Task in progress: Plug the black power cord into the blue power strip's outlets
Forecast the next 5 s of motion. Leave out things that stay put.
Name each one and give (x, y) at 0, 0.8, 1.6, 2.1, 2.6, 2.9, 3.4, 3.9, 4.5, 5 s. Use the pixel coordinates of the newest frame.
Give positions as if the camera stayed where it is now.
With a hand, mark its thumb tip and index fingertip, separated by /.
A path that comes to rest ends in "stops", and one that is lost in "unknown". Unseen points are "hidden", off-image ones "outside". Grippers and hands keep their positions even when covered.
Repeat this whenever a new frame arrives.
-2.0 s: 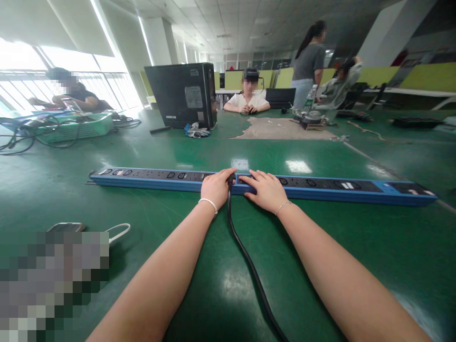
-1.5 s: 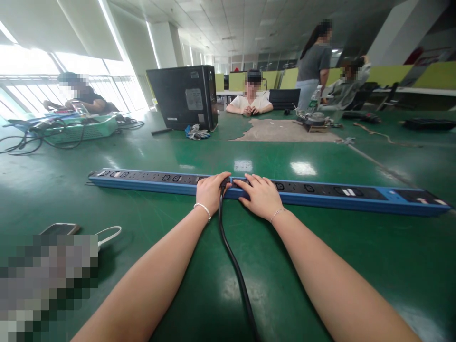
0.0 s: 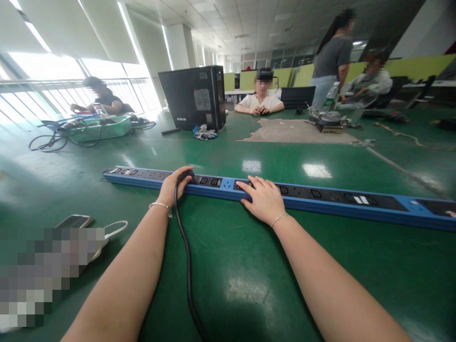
black power cord: (187, 247) (187, 251) (180, 248) (179, 246) (199, 250) (210, 250) (212, 252) stops
left hand: (191, 177)/(192, 168) (193, 182)/(194, 173) (171, 174)/(168, 164) (179, 174)/(177, 165) (210, 177)/(212, 166) (223, 182)/(227, 172) (226, 186)/(231, 176) (227, 193)/(229, 176) (221, 192)/(223, 178) (223, 193)/(224, 177)

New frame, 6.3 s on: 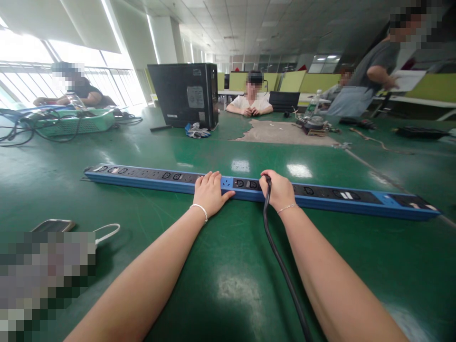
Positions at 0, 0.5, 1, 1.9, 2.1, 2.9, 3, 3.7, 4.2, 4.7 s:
black power cord: (276, 251) (268, 253) (262, 257) (327, 263) (342, 265) (342, 267) (340, 268) (348, 270) hidden hidden

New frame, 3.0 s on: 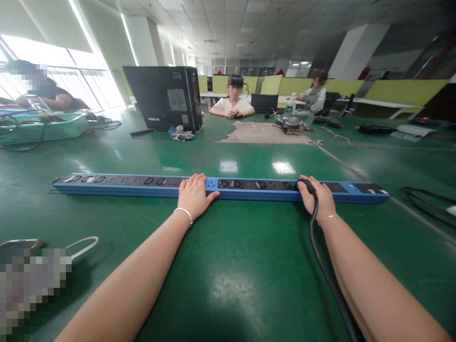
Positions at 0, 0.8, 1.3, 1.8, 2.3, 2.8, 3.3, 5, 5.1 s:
black power cord: (317, 253) (324, 254) hidden hidden (363, 260) (377, 252) (377, 257) hidden (388, 259)
right hand: (300, 184)/(298, 178) (310, 181)/(309, 176) unknown

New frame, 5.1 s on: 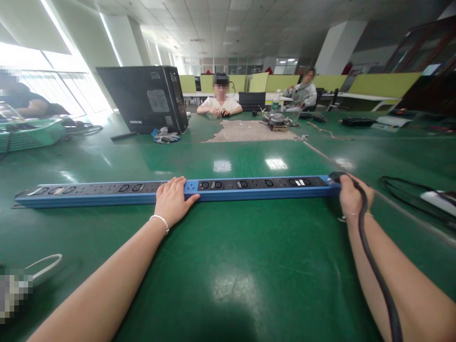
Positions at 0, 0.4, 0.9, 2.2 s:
black power cord: (368, 249) (354, 248) (346, 249) (343, 246)
right hand: (343, 177)/(340, 176) (329, 177)/(328, 170) (324, 180)/(324, 178) (322, 181)/(321, 179)

